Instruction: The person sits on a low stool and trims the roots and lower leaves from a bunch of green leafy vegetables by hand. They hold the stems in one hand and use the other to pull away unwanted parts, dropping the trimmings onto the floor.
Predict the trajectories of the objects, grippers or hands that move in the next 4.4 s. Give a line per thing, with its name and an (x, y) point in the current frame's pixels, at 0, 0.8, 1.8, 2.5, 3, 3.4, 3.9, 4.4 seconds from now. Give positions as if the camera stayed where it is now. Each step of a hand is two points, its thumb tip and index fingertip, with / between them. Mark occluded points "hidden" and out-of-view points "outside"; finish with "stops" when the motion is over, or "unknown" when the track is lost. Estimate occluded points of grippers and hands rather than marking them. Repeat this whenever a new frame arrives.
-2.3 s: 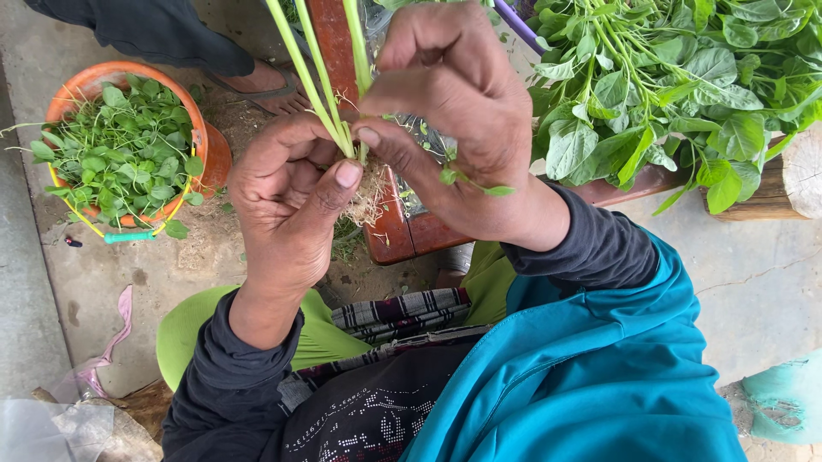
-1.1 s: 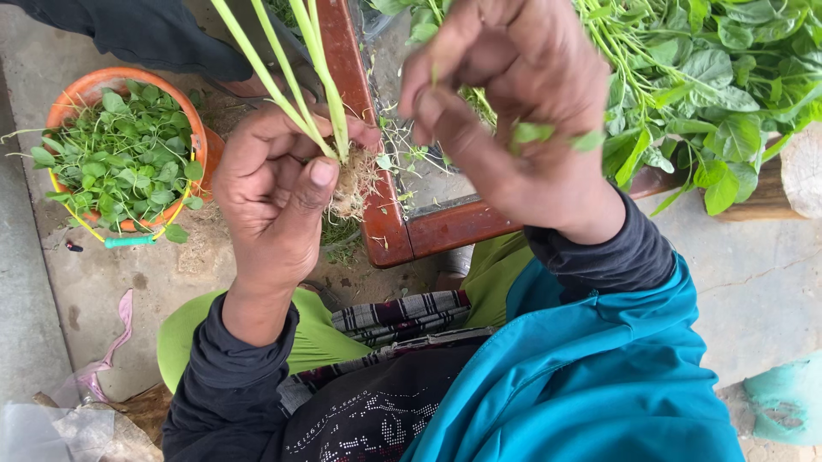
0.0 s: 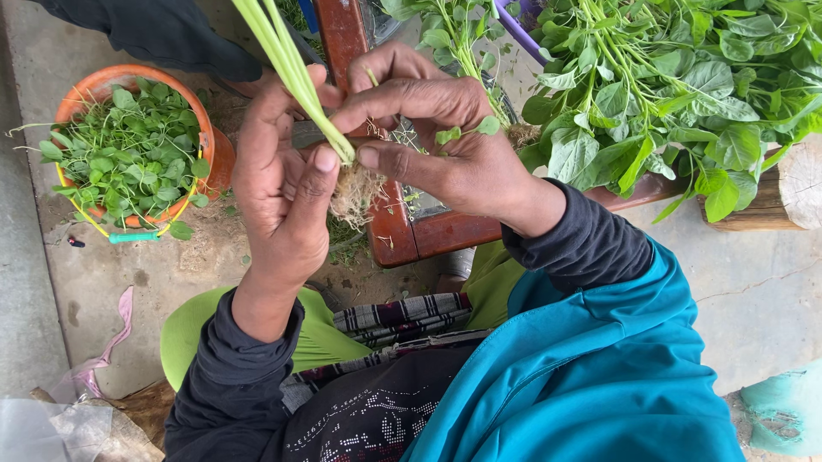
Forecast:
long-stemmed leafy greens bunch with root ball: (306, 96) (315, 103) (281, 102) (317, 75) (344, 76) (298, 86) (277, 93) (284, 87)
left hand: (331, 151)/(302, 84) (334, 172)/(331, 105) (340, 154)/(302, 101) (366, 157)/(350, 104) (390, 168)/(380, 117) (394, 180)/(392, 142) (359, 163)/(363, 154) (370, 172)/(369, 149)
right hand: (359, 165)/(348, 140) (366, 189)/(357, 168) (370, 153)/(375, 145) (369, 156)/(353, 129) (420, 96)/(438, 70) (393, 114)/(391, 98) (380, 115)/(387, 105) (378, 160)/(363, 105)

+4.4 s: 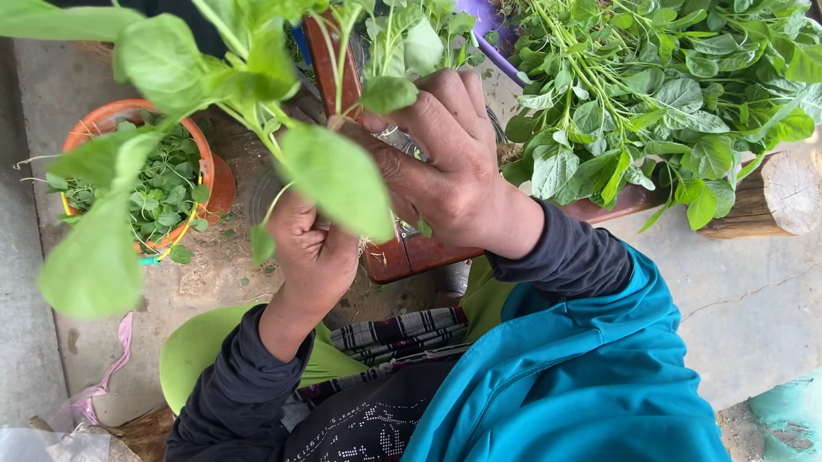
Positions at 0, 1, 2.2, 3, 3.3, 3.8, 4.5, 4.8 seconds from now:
long-stemmed leafy greens bunch with root ball: (276, 115) (325, 112) (298, 112) (291, 117) (293, 122) (265, 121) (305, 114) (317, 117)
left hand: (358, 189)/(357, 169) (355, 199)/(344, 159) (323, 184)/(311, 166) (339, 190)/(315, 161) (316, 181)/(300, 156) (286, 158)/(285, 144) (335, 183)/(314, 156) (341, 171)/(336, 160)
right hand: (363, 178)/(346, 130) (345, 196)/(339, 168) (379, 207)/(347, 190) (369, 191)/(333, 161) (353, 172)/(332, 165) (410, 154)/(427, 161) (375, 185)/(336, 141) (359, 185)/(347, 156)

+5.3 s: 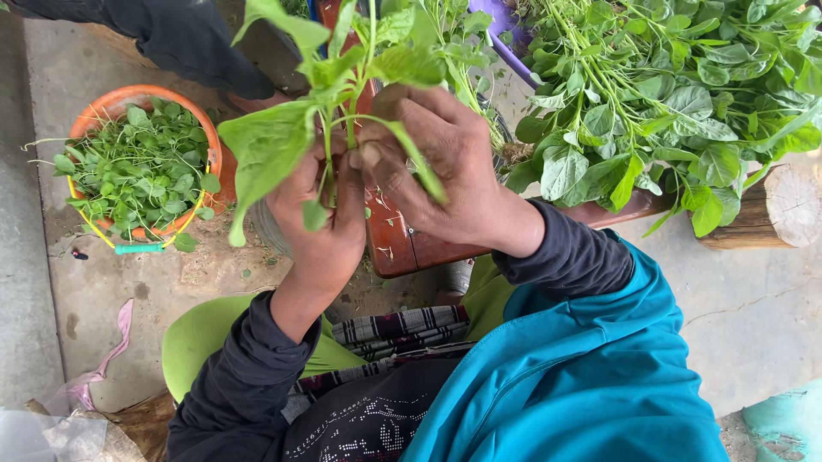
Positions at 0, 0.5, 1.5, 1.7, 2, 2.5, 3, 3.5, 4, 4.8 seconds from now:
long-stemmed leafy greens bunch with root ball: (340, 103) (369, 107) (345, 94) (341, 98) (351, 96) (268, 96) (306, 106) (298, 114) (332, 120) (350, 134)
left hand: (357, 159)/(355, 151) (343, 161)/(332, 115) (349, 159)/(335, 129) (360, 166)/(336, 135) (366, 169)/(345, 129) (288, 115)/(286, 94) (333, 138)/(327, 98) (368, 165)/(361, 136) (384, 170)/(372, 153) (387, 168)/(373, 164)
right hand: (374, 163)/(370, 132) (367, 161)/(358, 135) (378, 132)/(359, 106) (364, 136)/(354, 107) (379, 145)/(358, 115) (550, 123)/(508, 52) (422, 181)/(409, 189) (431, 199)/(420, 181) (413, 198)/(409, 178) (411, 199)/(406, 175)

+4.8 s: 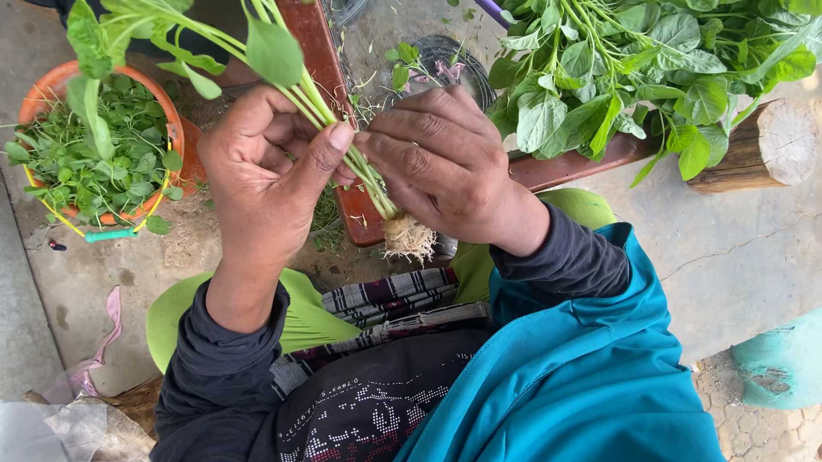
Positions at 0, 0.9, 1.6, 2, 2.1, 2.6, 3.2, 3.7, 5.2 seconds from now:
long-stemmed leafy greens bunch with root ball: (295, 90) (265, 84) (193, 64) (117, 48) (99, 37) (146, 26) (189, 97) (212, 48) (112, 67)
left hand: (344, 127)/(328, 125) (301, 106)/(289, 95) (215, 72)/(196, 73) (156, 78)/(130, 59) (156, 78)/(130, 59) (187, 70)/(164, 43) (278, 103)/(256, 60) (291, 97)/(241, 47) (140, 86)/(187, 66)
right hand: (374, 161)/(362, 134) (408, 118)/(381, 107) (317, 173)/(287, 104) (246, 141)/(233, 122) (239, 138)/(225, 124) (233, 126)/(248, 134) (232, 122)/(233, 109) (236, 135)/(232, 111) (278, 111)/(252, 80)

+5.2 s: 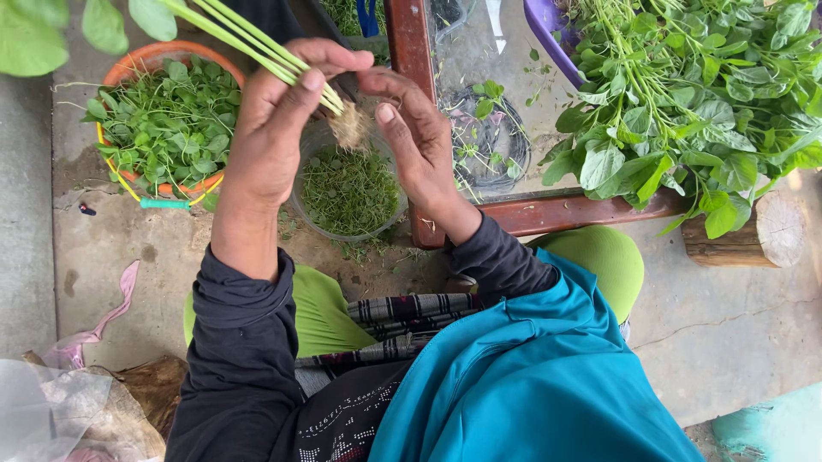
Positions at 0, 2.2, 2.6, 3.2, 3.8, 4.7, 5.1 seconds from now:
long-stemmed leafy greens bunch with root ball: (263, 51) (516, 12) stops
leafy greens bunch with small side shoots: hidden hidden (694, 47) (392, 59) (375, 75) (361, 79) (349, 75)
left hand: (315, 73)/(345, 64) (381, 119)/(376, 88) (413, 119)/(442, 135) (432, 161)/(436, 138) (429, 156)/(428, 128) (407, 126)/(403, 108) (390, 109)/(377, 93)
right hand: (381, 118)/(369, 87) (626, 78)/(633, 70) (682, 17)/(698, 10) (481, 85)/(483, 51) (457, 139)/(463, 119) (512, 121)/(501, 100) (502, 128)/(486, 115)

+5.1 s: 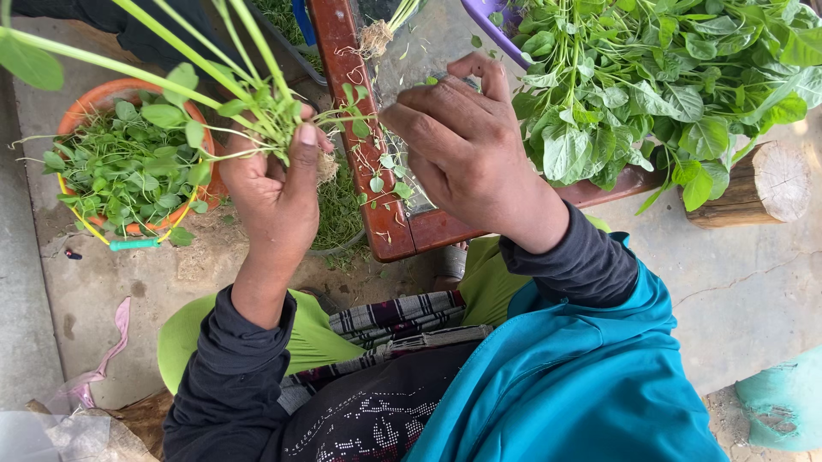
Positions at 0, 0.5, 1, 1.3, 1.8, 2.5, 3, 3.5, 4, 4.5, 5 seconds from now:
leafy greens bunch with small side shoots: (263, 103) (287, 107) (323, 108) (325, 108) (340, 110) (361, 112) (310, 112) (309, 113) (320, 112) (340, 116) (345, 112)
left hand: (312, 128)/(298, 115) (339, 137)/(325, 120) (361, 146)/(350, 117) (363, 150)/(354, 127) (368, 165)/(355, 125) (377, 171)/(362, 128) (330, 146)/(305, 128) (339, 148)/(304, 129) (347, 156)/(312, 138) (370, 171)/(341, 137) (362, 157)/(353, 117)
right hand: (422, 130)/(393, 123) (395, 149)/(379, 125) (393, 161)/(384, 142) (374, 161)/(385, 157) (417, 104)/(422, 78) (402, 132)/(401, 127) (408, 154)/(405, 148) (464, 115)/(458, 100) (412, 174)/(404, 153) (395, 172)/(387, 158) (417, 139)/(415, 126)

